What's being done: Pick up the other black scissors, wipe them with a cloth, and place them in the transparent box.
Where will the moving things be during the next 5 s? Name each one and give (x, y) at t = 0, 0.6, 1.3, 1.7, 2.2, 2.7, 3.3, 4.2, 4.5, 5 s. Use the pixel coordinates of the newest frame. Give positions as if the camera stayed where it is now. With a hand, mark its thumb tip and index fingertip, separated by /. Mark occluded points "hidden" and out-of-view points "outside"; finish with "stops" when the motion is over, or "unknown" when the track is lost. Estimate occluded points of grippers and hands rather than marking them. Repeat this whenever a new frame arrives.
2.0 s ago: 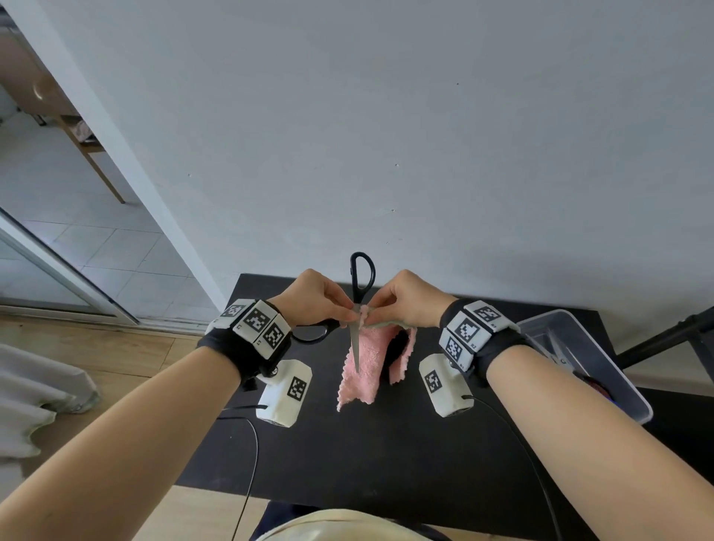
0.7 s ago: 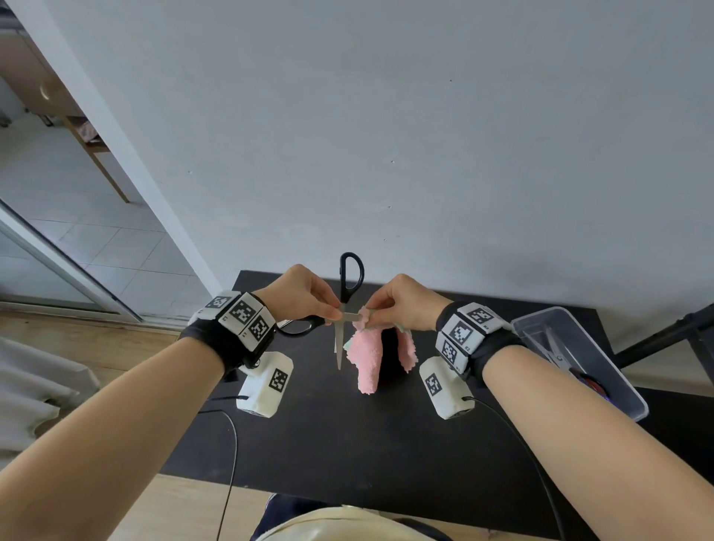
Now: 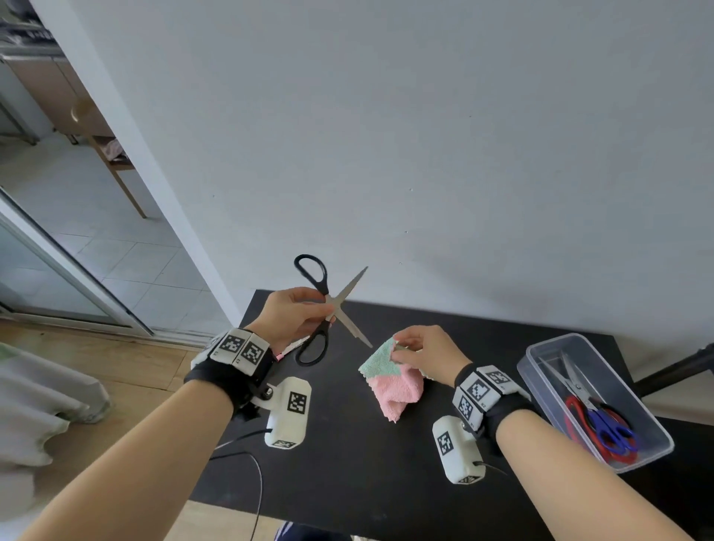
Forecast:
black-handled scissors: (332, 306) (344, 296) (351, 302) (348, 307) (345, 306) (360, 328) (397, 370) (590, 409) (600, 406) (590, 403)
left hand: (333, 309)/(329, 304) (344, 300)/(338, 296) (318, 316)/(324, 303) (323, 326)/(326, 320) (328, 328)/(324, 321) (343, 321)/(337, 332) (344, 372)/(350, 371) (492, 402)/(490, 408) (517, 415)/(515, 421) (509, 411)/(505, 413)
right hand: (390, 356)/(388, 342) (340, 348)/(339, 347) (346, 341)/(343, 343) (341, 344)/(337, 346) (337, 339)/(335, 340) (334, 344)/(338, 334) (380, 390)/(387, 374) (589, 428)/(589, 431) (612, 430)/(608, 422) (603, 419)/(599, 410)

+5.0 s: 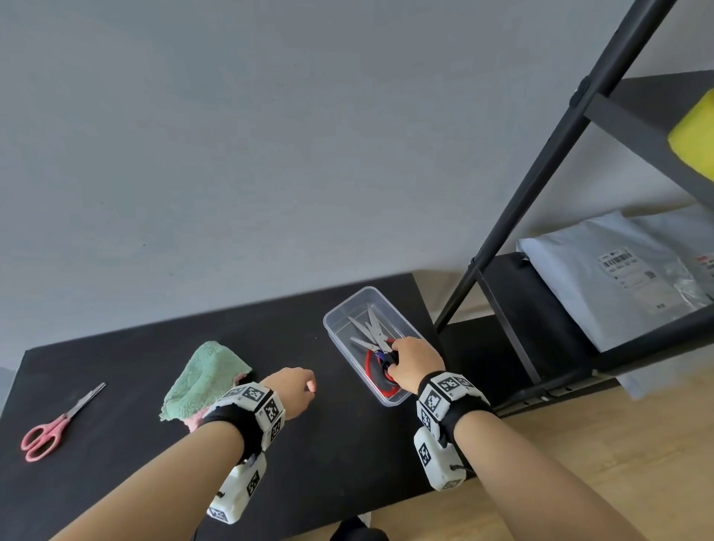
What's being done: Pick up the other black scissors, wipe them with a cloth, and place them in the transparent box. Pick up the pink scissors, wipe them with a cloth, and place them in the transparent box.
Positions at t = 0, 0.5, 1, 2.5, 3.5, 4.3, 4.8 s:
black-handled scissors: (384, 347) (377, 348) (369, 348) stops
pink-handled scissors: (59, 424) (59, 424) (59, 424) (60, 411) (93, 363) (99, 362) (95, 378)
left hand: (309, 386)/(313, 386) (242, 375)/(250, 373) (53, 423)/(74, 430) (51, 436)/(56, 429) (58, 392)/(69, 380) (108, 364)/(121, 359) (101, 383)/(108, 382)
right hand: (388, 360)/(389, 351) (326, 345)/(338, 342) (133, 401)/(146, 401) (59, 426)/(74, 419) (121, 382)/(115, 382) (114, 392)/(104, 386) (146, 413)/(155, 403)

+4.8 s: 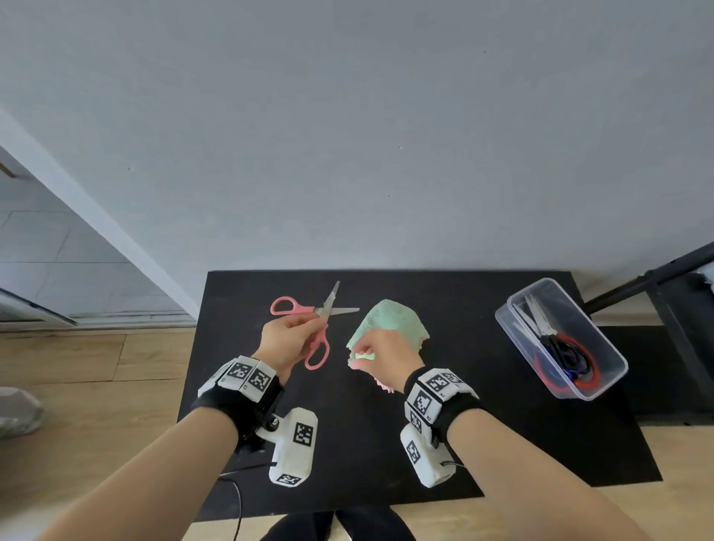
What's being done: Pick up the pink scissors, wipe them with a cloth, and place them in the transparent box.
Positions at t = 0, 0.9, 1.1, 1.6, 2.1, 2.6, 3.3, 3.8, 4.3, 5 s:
pink and green cloth: (389, 335) (379, 344) (383, 346) (377, 358) (380, 359) (377, 352) (361, 334) (378, 343) (382, 340) (371, 329)
pink-handled scissors: (318, 316) (311, 332) (331, 335) (357, 328) (368, 320) (358, 311) (352, 290) (359, 288) (356, 297) (359, 291)
left hand: (322, 322)/(325, 322) (319, 332)/(320, 332) (339, 335)/(338, 337) (357, 329)/(362, 334) (373, 324)/(371, 329) (353, 314)/(359, 318) (357, 297)/(357, 304) (353, 296)/(357, 300) (351, 301)/(359, 305) (359, 297)/(359, 300)
right hand: (353, 358)/(353, 350) (383, 320)/(388, 332) (389, 293)/(392, 304) (366, 302)/(372, 320) (367, 330)/(372, 327) (373, 315)/(375, 313) (353, 288)/(355, 287) (367, 297)/(370, 297) (381, 301)/(379, 297) (361, 288)/(364, 287)

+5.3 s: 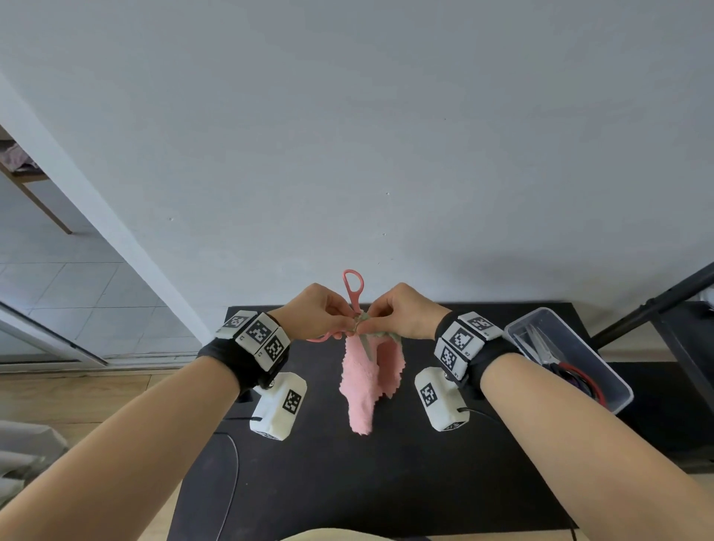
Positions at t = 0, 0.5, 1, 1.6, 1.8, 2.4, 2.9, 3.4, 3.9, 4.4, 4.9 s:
pink and green cloth: (369, 374) (381, 372) (384, 365) (401, 357) (400, 338) (367, 350) (373, 352) (389, 345) (352, 331) (355, 347) (375, 334)
pink-handled scissors: (355, 318) (357, 316) (355, 315) (325, 307) (338, 312) (354, 308) (350, 310) (322, 295) (340, 287) (349, 284) (308, 265)
left hand: (354, 324)/(354, 327) (357, 322)/(355, 326) (352, 318)/(355, 322) (322, 309)/(326, 311) (336, 315)/(339, 319) (353, 311)/(355, 316) (349, 314)/(349, 318) (319, 297)/(322, 300) (342, 289)/(342, 291) (347, 287)/(348, 288) (315, 267)/(311, 267)
right hand: (355, 329)/(367, 330) (367, 326)/(375, 326) (377, 322)/(383, 323) (414, 311)/(418, 314) (399, 290)/(399, 295) (357, 316)/(359, 314) (362, 318)/(370, 323) (390, 308)/(394, 311) (369, 291)/(360, 292) (355, 293)/(355, 298) (380, 289)/(377, 288)

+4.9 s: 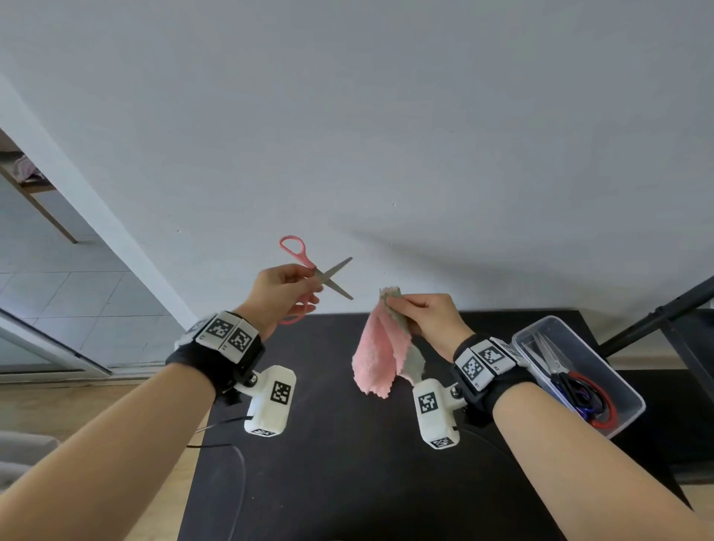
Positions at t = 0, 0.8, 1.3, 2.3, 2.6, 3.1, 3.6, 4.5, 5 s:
pink and green cloth: (383, 346) (361, 367) (367, 364) (386, 350) (387, 351) (385, 333) (358, 346) (367, 362) (384, 355)
pink-handled scissors: (316, 277) (351, 301) (342, 306) (330, 305) (331, 295) (341, 297) (350, 293) (344, 310) (318, 294)
left hand: (323, 279)/(319, 279) (353, 305)/(350, 308) (342, 308)/(346, 312) (333, 302)/(333, 306) (342, 288)/(341, 294) (339, 314)/(342, 296) (349, 313)/(355, 297) (346, 307)/(347, 311) (321, 291)/(322, 295)
right hand: (387, 300)/(384, 299) (363, 310)/(361, 311) (369, 320)/(369, 322) (401, 306)/(397, 303) (403, 306)/(400, 305) (402, 293)/(395, 293) (366, 301)/(361, 300) (367, 317)/(365, 315) (396, 315)/(392, 313)

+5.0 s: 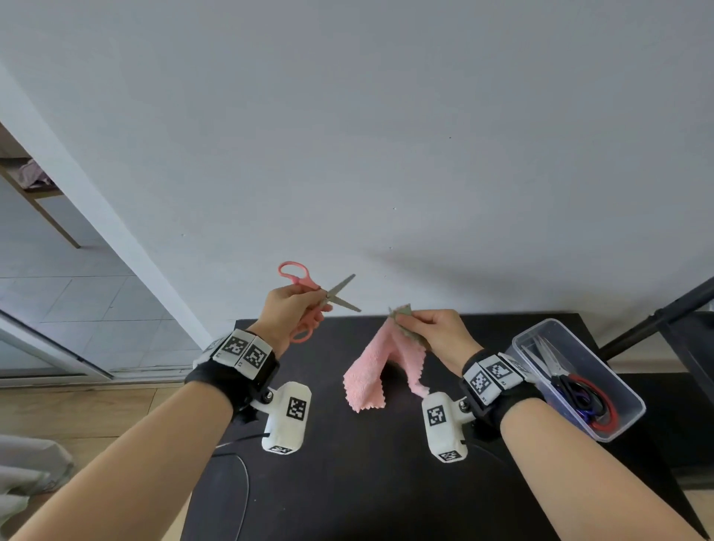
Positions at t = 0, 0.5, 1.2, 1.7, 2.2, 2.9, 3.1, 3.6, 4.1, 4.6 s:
pink and green cloth: (385, 357) (357, 352) (391, 359) (360, 373) (408, 381) (353, 382) (367, 385) (372, 387) (366, 399) (365, 399)
pink-handled scissors: (319, 297) (346, 307) (328, 314) (354, 327) (298, 325) (347, 331) (350, 332) (328, 342) (306, 322) (309, 302)
left hand: (322, 294)/(323, 297) (349, 308)/(350, 313) (327, 316)/(330, 318) (353, 328)/(351, 335) (297, 326)/(298, 336) (345, 336)/(345, 342) (350, 336)/(349, 341) (329, 343)/(331, 350) (313, 330)/(313, 326) (319, 311)/(320, 308)
right hand: (396, 317)/(392, 316) (358, 314)/(354, 313) (402, 313)/(399, 315) (361, 333)/(363, 334) (405, 330)/(417, 341) (353, 340)/(354, 339) (356, 339)/(361, 341) (374, 344)/(377, 350) (366, 364)/(371, 363) (340, 338)/(350, 328)

